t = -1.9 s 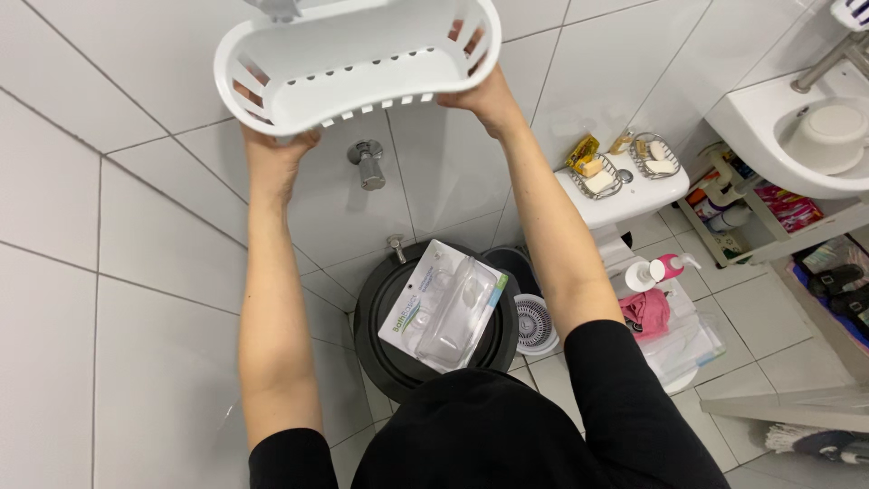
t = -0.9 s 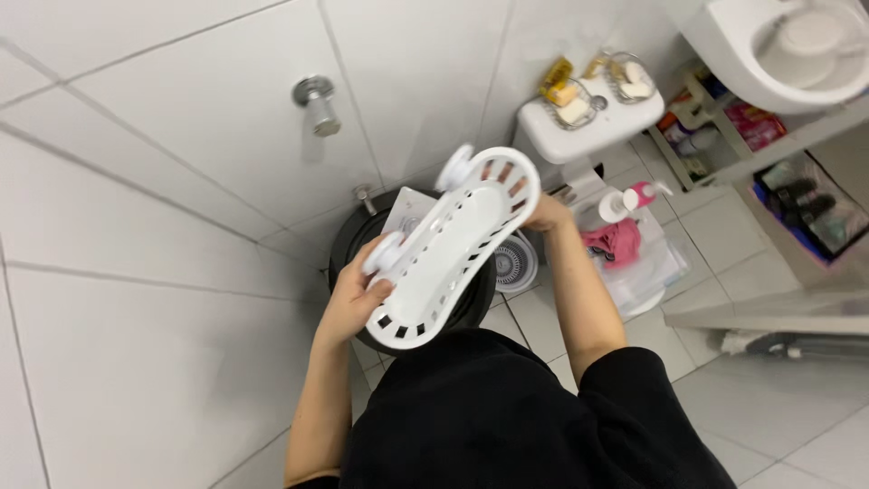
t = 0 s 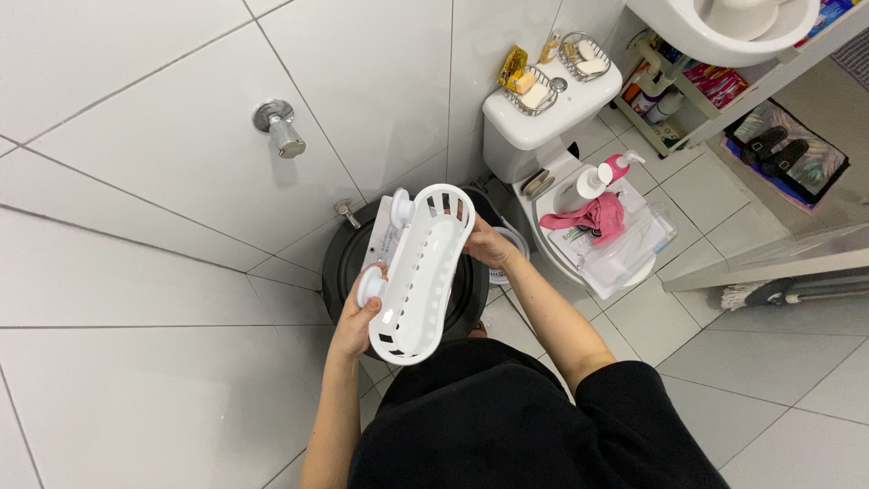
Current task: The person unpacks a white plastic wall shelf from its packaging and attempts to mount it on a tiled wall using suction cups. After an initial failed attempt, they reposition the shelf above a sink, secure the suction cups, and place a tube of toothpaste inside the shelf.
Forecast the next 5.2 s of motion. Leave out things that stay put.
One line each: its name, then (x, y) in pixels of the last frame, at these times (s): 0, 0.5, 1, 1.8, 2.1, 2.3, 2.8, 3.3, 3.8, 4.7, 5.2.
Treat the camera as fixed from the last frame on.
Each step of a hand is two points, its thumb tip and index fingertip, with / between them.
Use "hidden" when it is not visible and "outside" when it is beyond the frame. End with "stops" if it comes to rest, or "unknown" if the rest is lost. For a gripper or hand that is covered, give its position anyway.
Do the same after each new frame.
white plastic suction-cup shelf: (421, 274) (430, 275) (465, 288) (416, 279) (403, 259) (403, 254) (404, 249) (373, 224) stops
left hand: (380, 298)/(384, 268) (401, 291)/(402, 265) (448, 306)/(442, 280) (401, 322)/(398, 313) (382, 291)/(378, 282) (388, 292)/(380, 280) (386, 294)/(369, 283) (415, 316)/(407, 300) (558, 160)/(538, 141) (688, 161)/(677, 159) (750, 209)/(742, 207)
right hand: (465, 243)/(452, 202) (465, 246)/(469, 231) (467, 307)/(470, 278) (428, 301)/(433, 268) (407, 289)/(421, 266) (410, 298)/(421, 277) (415, 307)/(422, 285) (448, 305)/(442, 304) (629, 226)/(621, 218) (830, 198)/(811, 204) (802, 179)/(790, 174)

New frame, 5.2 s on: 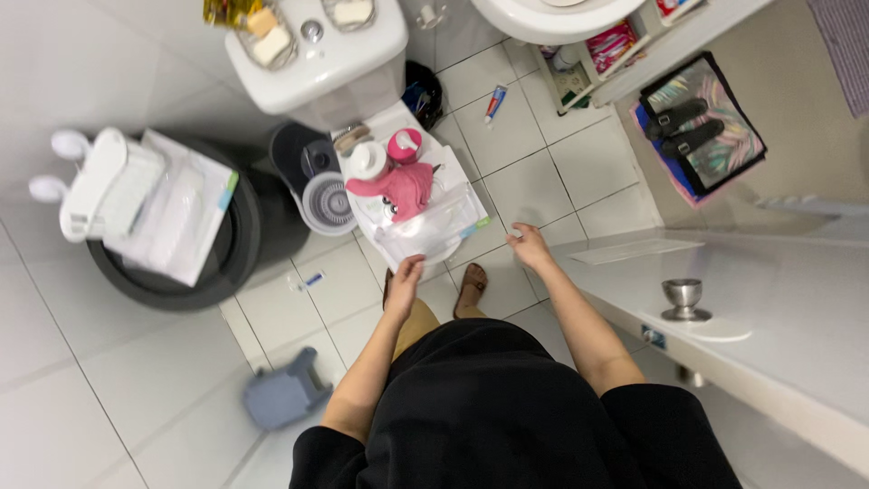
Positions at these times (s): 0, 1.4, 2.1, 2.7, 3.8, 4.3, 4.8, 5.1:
left hand: (420, 265)/(424, 259) (386, 309)/(382, 304) (382, 323)/(380, 321) (381, 341)/(378, 338) (385, 302)/(384, 296) (394, 269)/(393, 263) (429, 225)/(429, 216) (465, 130)/(463, 122)
right hand: (507, 236)/(512, 224) (479, 274)/(482, 264) (473, 278)/(477, 270) (448, 277)/(447, 268) (470, 271)/(472, 262) (470, 259)/(474, 251) (475, 208)/(474, 198) (485, 124)/(479, 122)

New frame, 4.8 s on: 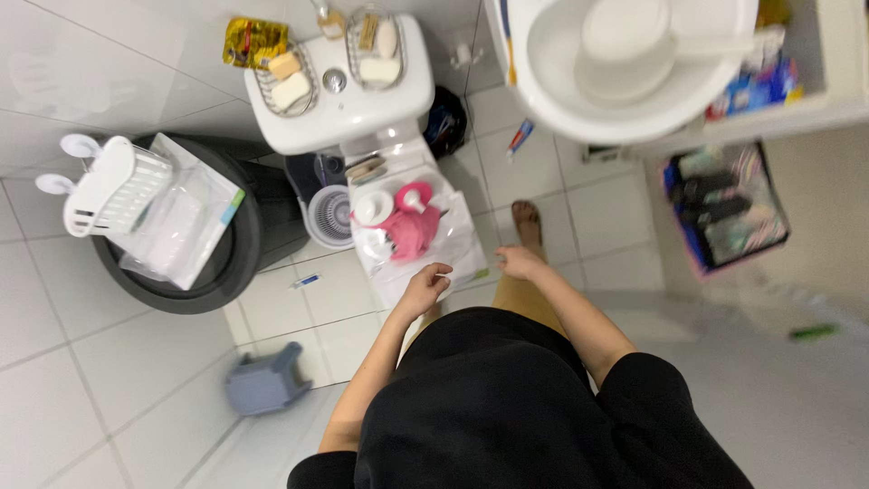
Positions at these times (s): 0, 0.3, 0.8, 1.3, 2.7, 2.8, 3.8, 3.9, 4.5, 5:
white plastic suction-cup shelf: hidden outside outside outside (729, 65) (730, 68) (732, 61) (730, 67) (688, 95) (683, 98)
left hand: (448, 281)/(448, 271) (500, 194)/(499, 185) (514, 108)/(506, 81) (500, 71)/(502, 47) outside outside outside outside outside outside
right hand: (495, 265)/(496, 252) (522, 194)/(516, 188) outside outside outside outside outside outside outside outside

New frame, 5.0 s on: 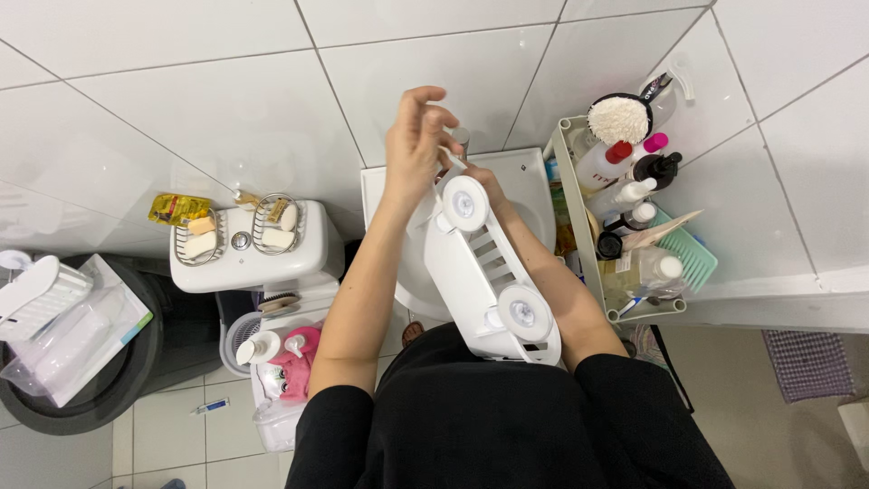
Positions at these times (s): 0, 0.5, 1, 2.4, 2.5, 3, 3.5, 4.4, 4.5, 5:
white plastic suction-cup shelf: (483, 269) (472, 237) (433, 182) (494, 233) (505, 230) (501, 225) (495, 241) stops
left hand: (434, 106)/(441, 102) (419, 237)/(418, 210) (341, 244)/(338, 207) (388, 312)/(393, 258) (385, 272)/(394, 235) (499, 244)/(492, 168) (487, 225)/(482, 180) (463, 220)/(472, 162) (458, 210)/(471, 162) (452, 198)/(476, 161)
right hand: (456, 174)/(435, 161) (468, 153)/(453, 139) (519, 169)/(527, 139) (532, 211)/(536, 195) (519, 218)/(522, 199) (492, 214)/(491, 194) (479, 214)/(482, 197) (473, 208)/(481, 192) stops

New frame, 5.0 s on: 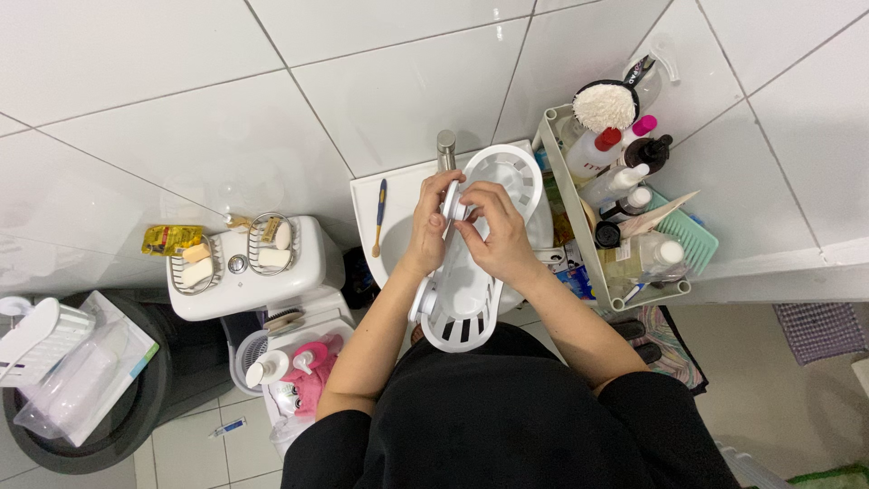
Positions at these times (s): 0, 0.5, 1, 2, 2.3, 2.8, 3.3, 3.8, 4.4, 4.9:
left hand: (434, 215)/(457, 173) (436, 222)/(457, 174) (447, 212)/(454, 168) (437, 217)/(457, 168) (446, 221)/(448, 162) (464, 229)/(466, 170) (426, 188)/(450, 154) (427, 190)/(450, 163) (441, 191)/(455, 162) (424, 186)/(449, 159)
right hand: (458, 223)/(464, 199) (479, 192)/(465, 167) (482, 197)/(471, 189) (452, 212)/(466, 188) (464, 218)/(468, 191) (474, 228)/(490, 197) (450, 259)/(481, 230) (418, 299)/(434, 282) (419, 293)/(431, 277) (508, 207)/(499, 183)

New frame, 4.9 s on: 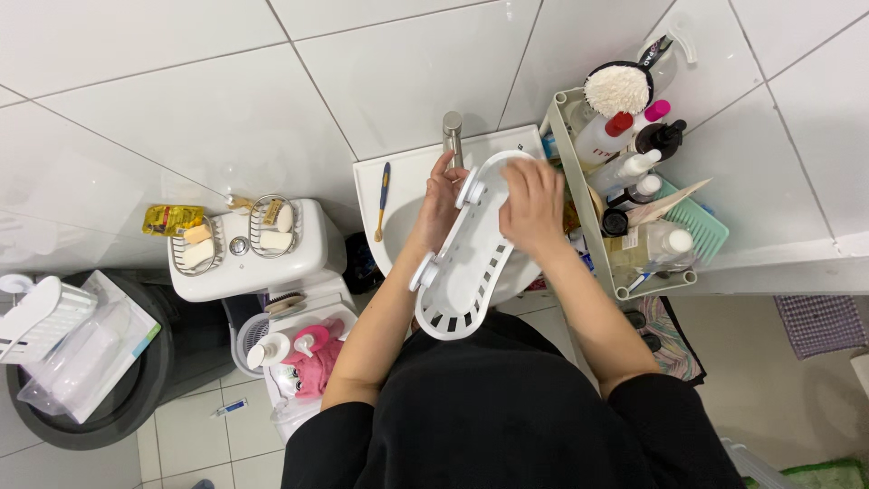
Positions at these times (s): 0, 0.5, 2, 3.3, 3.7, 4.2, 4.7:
white plastic suction-cup shelf: (477, 244) (465, 248) (387, 52) (384, 51) (382, 54) (388, 51) (390, 48)
left hand: (428, 178)/(453, 152) (378, 160)/(408, 132) (327, 105)/(287, 65) (325, 100)/(283, 62) (327, 101)/(285, 62) (315, 83)/(277, 51) (328, 43)/outside
right hand: (512, 199)/(504, 176) (497, 183)/(490, 173) outside outside outside outside outside

